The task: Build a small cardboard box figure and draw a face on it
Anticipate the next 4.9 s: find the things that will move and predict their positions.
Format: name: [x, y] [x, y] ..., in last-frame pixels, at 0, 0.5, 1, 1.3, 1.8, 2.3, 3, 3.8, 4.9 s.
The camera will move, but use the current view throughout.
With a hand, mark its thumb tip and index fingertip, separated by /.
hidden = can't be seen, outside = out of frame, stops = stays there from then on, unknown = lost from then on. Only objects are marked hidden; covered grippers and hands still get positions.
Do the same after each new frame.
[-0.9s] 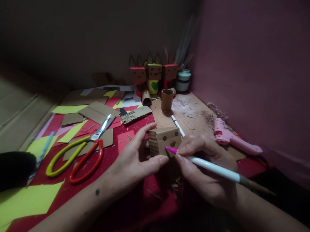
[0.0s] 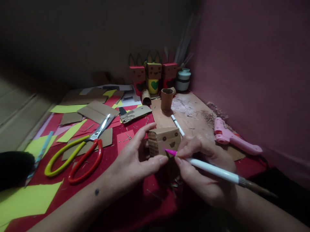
white marker with pink tip: [216, 171] [222, 167] [214, 172] [209, 172] [208, 170] [211, 168] [214, 172] [212, 171] [211, 167]
right hand: [177, 156]/[184, 163] [182, 154]/[189, 158] [176, 155]/[183, 161] [174, 156]/[178, 162] [172, 155]/[178, 160] [174, 151]/[180, 158] [177, 156]/[182, 162] [174, 156]/[180, 165] [175, 151]/[182, 159]

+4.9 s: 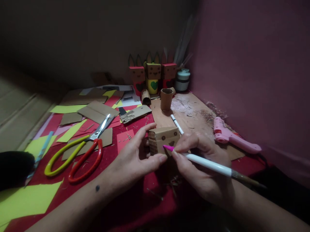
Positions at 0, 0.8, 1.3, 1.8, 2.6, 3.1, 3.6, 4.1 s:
right hand: [175, 150]/[181, 157] [175, 153]/[181, 161] [177, 151]/[183, 157] [176, 150]/[182, 156] [178, 154]/[186, 158] [175, 150]/[183, 156] [176, 156]/[183, 162] [177, 153]/[183, 157]

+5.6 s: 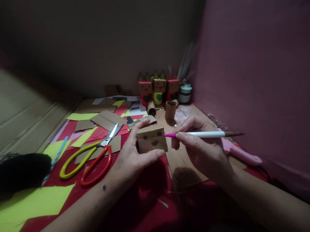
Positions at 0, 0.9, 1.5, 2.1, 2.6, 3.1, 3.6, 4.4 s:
white marker with pink tip: [203, 135] [195, 153] stops
left hand: [167, 148]/[150, 120] [164, 145]/[150, 124] [165, 145]/[150, 124] [165, 146]/[151, 125] stops
right hand: [176, 136]/[180, 137] [169, 146]/[171, 147] [169, 146]/[171, 147] [170, 144]/[172, 147] [169, 146]/[172, 149] [172, 146]/[175, 148] stops

